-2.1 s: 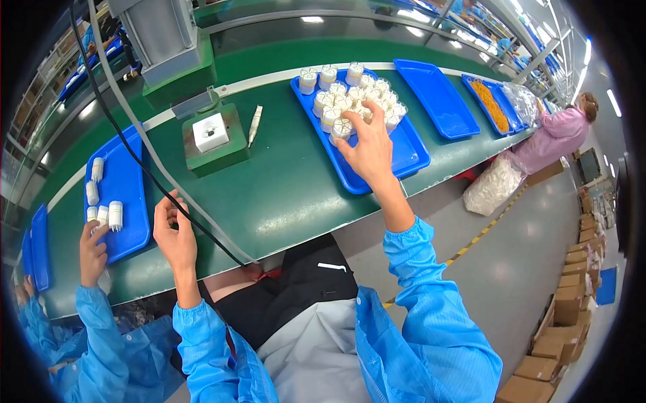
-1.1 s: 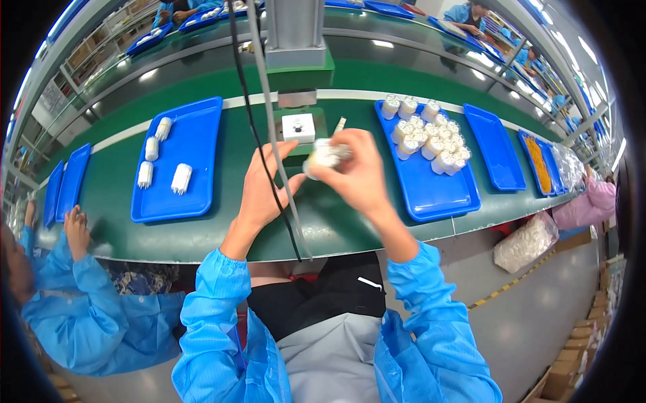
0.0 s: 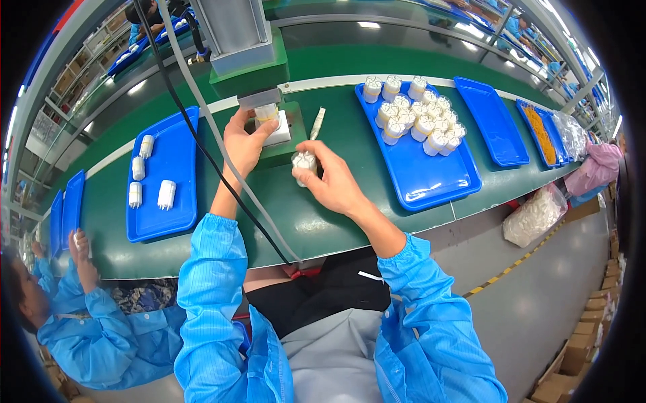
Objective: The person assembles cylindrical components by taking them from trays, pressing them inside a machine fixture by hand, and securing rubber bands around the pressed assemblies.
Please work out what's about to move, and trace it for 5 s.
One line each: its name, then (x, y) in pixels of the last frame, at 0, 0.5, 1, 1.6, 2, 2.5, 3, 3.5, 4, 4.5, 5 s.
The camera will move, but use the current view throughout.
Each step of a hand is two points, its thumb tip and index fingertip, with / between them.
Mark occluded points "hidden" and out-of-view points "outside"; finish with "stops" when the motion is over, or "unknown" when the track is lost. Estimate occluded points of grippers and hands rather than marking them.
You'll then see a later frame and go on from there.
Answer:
white cylindrical component: (304, 165) (322, 152) (313, 128) (299, 141) (297, 146) (299, 142) stops
right hand: (294, 175)/(298, 151) (304, 154)/(313, 138) (295, 140)/(294, 118) (282, 153)/(283, 114) (279, 155)/(285, 114) (283, 151)/(286, 112) (286, 150)/(295, 129) stops

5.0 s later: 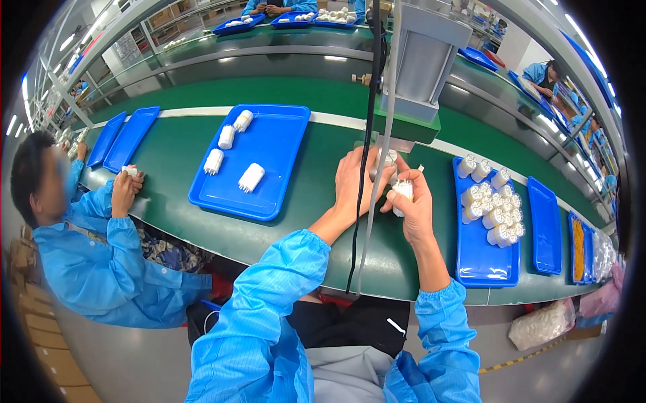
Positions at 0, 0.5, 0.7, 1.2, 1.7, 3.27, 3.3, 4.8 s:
white cylindrical component: (387, 160) (387, 159) (387, 158) (384, 166) (376, 163) (367, 151) (366, 152) (337, 205)
white cylindrical component: (402, 192) (404, 193) (404, 192) (400, 191) (392, 190) (377, 182) (376, 183) (408, 231)
left hand: (391, 171)/(381, 151) (393, 169)/(382, 152) (394, 169)/(382, 150) (385, 167)/(375, 151) (379, 168)/(369, 155) (362, 158)/(356, 147) (359, 158)/(354, 148) (340, 217)/(337, 191)
right hand: (391, 194)/(400, 177) (391, 193)/(401, 178) (393, 192)/(402, 177) (386, 193)/(396, 177) (376, 196)/(389, 180) (363, 189)/(374, 173) (360, 189)/(371, 173) (397, 242)/(405, 215)

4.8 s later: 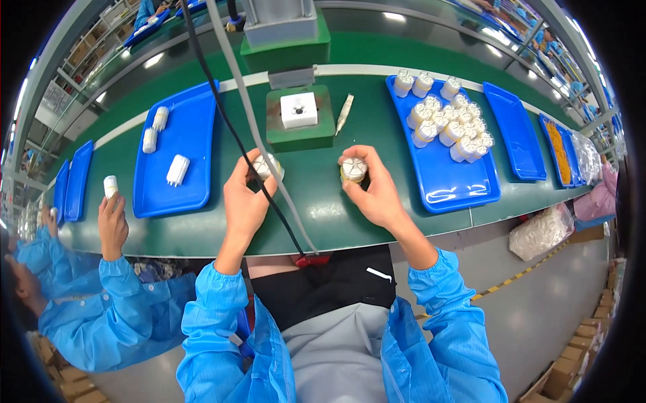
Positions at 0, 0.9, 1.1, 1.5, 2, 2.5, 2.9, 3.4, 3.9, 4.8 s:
white cylindrical component: (265, 167) (182, 166) (188, 172) (185, 184) stops
white cylindrical component: (353, 170) (310, 95) (301, 94) (302, 98) (297, 99) (301, 100) (303, 101) hidden hidden hidden
left hand: (274, 178)/(263, 153) (187, 176)/(172, 161) (187, 179)/(170, 162) (223, 163)/(203, 139) (300, 108)/(290, 93) (298, 113)/(291, 99) (306, 112)/(294, 94) (303, 113)/(295, 103) (311, 111)/(303, 93) (309, 112)/(302, 92)
right hand: (345, 185)/(344, 154) (300, 100)/(309, 78) (292, 101)/(296, 80) (295, 113)/(298, 86) (309, 106)/(312, 91) (310, 107)/(308, 95) (314, 110)/(315, 99) (312, 108)/(312, 96) (331, 106)/(329, 98) (330, 104)/(328, 96)

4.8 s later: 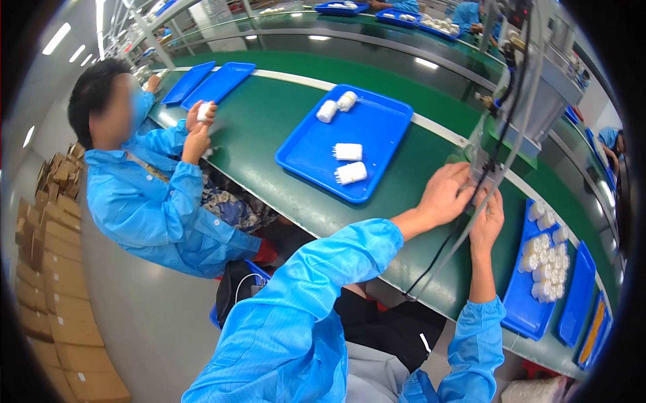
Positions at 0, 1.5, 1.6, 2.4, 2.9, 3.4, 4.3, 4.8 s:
white cylindrical component: hidden (412, 200) (376, 148) (349, 116) stops
white cylindrical component: (541, 289) (541, 289) (541, 289) (536, 283) (501, 260) (442, 207) (466, 170) (463, 171)
white cylindrical component: (548, 292) (548, 292) (548, 292) (547, 291) (519, 260) (474, 240) (475, 240) (478, 234)
left hand: (469, 190)/(472, 170) (419, 206)/(418, 190) (384, 154)/(381, 139) (409, 180)/(407, 169) (432, 220)/(444, 198) (442, 223)/(449, 192) (466, 181)/(465, 161) (464, 183)/(458, 161)
right hand: (481, 192)/(482, 184) (435, 244)/(451, 220) (451, 256)/(467, 233) (529, 283)/(545, 277) (490, 263)/(507, 256) (449, 250)/(466, 225) (462, 243)/(481, 219) (464, 235)/(482, 212)

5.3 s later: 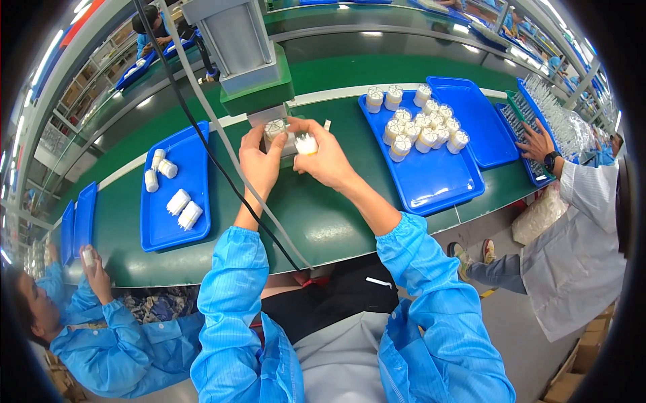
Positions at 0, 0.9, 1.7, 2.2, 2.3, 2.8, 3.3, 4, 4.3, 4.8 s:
white cylindrical component: (276, 133) hidden hidden hidden (281, 132) (274, 132) (268, 133) (262, 201) (224, 199) (180, 219)
white cylindrical component: (306, 147) (302, 165) (302, 166) (306, 165) (306, 165) (301, 165) (312, 166) (320, 165) (290, 124) (284, 126)
left hand: (285, 136)/(268, 127) (288, 137)/(276, 133) (290, 137)/(277, 129) (293, 138)/(283, 127) (291, 137)/(280, 124) (288, 139)/(278, 127) (282, 136)/(268, 126) (269, 207)/(255, 188) (228, 206)/(217, 188) (173, 227)/(181, 204)
right hand: (296, 162)/(292, 138) (300, 177)/(293, 162) (301, 177)/(292, 162) (304, 176)/(295, 160) (304, 176)/(295, 160) (300, 178)/(290, 160) (307, 174)/(302, 153) (316, 182)/(315, 148) (283, 133)/(291, 111) (282, 136)/(277, 115)

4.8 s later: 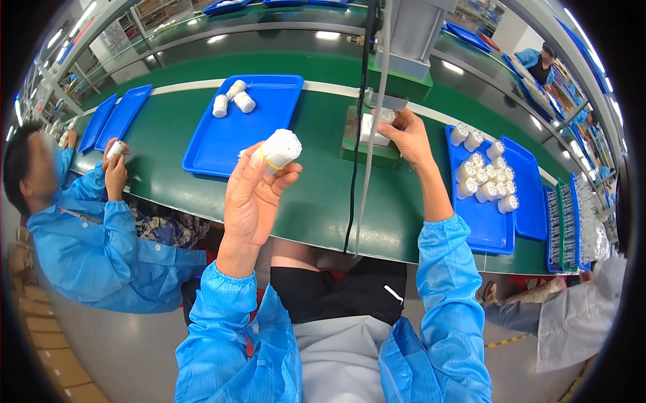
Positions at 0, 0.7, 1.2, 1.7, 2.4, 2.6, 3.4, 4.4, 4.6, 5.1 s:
white cylindrical component: (277, 152) (250, 184) (230, 134) (226, 140) hidden hidden hidden hidden hidden hidden
white cylindrical component: (386, 119) (379, 120) (377, 120) (372, 119) (370, 121) (370, 121) (372, 122) (379, 121) (372, 139) (362, 174)
left hand: (254, 157)/(267, 140) (216, 168)/(273, 155) (231, 136)/(219, 126) (362, 125)/(358, 105) (360, 127)/(362, 115) (357, 127)/(358, 116) (363, 129)/(368, 114) (364, 129)/(365, 112) (371, 153)/(369, 130) (367, 184)/(360, 166)
right hand: (376, 126)/(378, 106) (375, 130)/(377, 115) (373, 129)/(384, 114) (372, 127)/(380, 112) (369, 129)/(377, 116) (368, 128)/(374, 116) (372, 131)/(377, 118) (374, 129)/(382, 115) (371, 153)/(380, 130) (365, 188)/(369, 165)

